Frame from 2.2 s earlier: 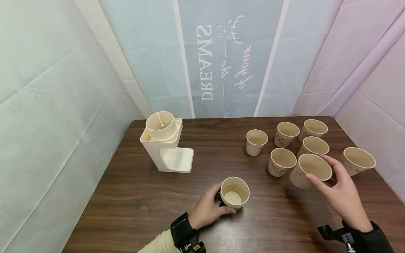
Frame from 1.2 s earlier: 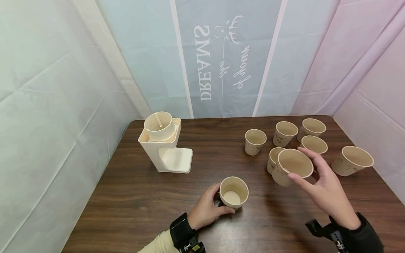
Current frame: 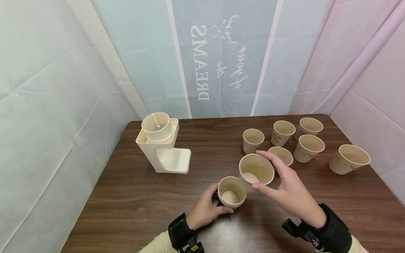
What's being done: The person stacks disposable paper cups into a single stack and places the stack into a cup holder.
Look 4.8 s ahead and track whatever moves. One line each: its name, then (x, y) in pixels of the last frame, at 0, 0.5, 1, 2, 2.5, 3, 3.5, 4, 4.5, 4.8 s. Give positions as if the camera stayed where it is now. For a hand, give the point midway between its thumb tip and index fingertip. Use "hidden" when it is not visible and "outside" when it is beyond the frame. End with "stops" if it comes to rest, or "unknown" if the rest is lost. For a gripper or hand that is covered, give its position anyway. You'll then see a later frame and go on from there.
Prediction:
beige paper cup: (256, 171) (241, 179) (235, 184) (235, 187) (234, 188) stops
right hand: (258, 170) (242, 177) (236, 182) (236, 187) (235, 189) stops

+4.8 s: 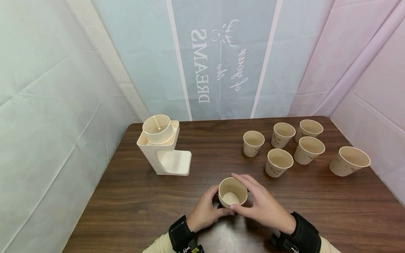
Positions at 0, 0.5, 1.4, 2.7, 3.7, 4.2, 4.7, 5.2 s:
right hand: (233, 192) (234, 191) (235, 191) (282, 154) (285, 155) (284, 157) stops

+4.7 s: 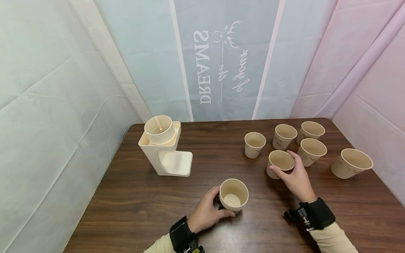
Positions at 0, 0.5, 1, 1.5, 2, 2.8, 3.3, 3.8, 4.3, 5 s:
beige paper cup: (280, 164) (280, 164) (282, 163) (281, 162) (278, 161) (270, 165) (258, 171) (247, 180) (239, 185) (236, 189)
right hand: (286, 159) (287, 160) (288, 158) (287, 158) (282, 157) (275, 161) (262, 168) (248, 178) (241, 183) (237, 189)

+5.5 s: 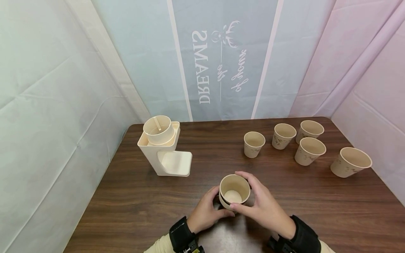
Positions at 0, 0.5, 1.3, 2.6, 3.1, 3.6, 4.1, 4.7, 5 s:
right hand: (235, 190) (235, 192) (234, 194) (234, 193) (234, 193) (235, 192) (239, 186) (251, 163) (259, 143)

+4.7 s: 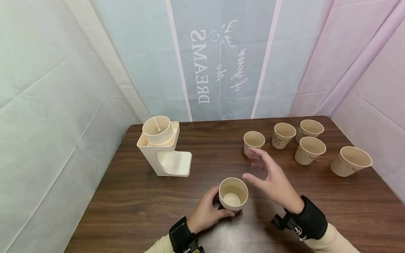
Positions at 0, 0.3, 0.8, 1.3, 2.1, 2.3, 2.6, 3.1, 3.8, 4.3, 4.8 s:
right hand: (251, 163) (259, 143) (263, 132) (263, 137) (261, 139) stops

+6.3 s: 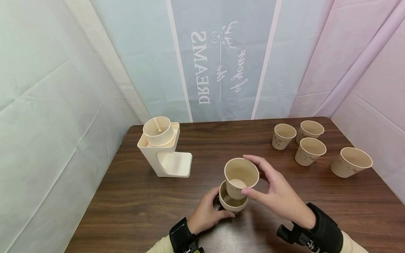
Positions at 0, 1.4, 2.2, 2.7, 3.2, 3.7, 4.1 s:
beige paper cup: (240, 178) (234, 188) (234, 192) stops
right hand: (246, 174) (238, 188) (238, 193) (238, 194) (237, 193) (238, 193) (250, 186)

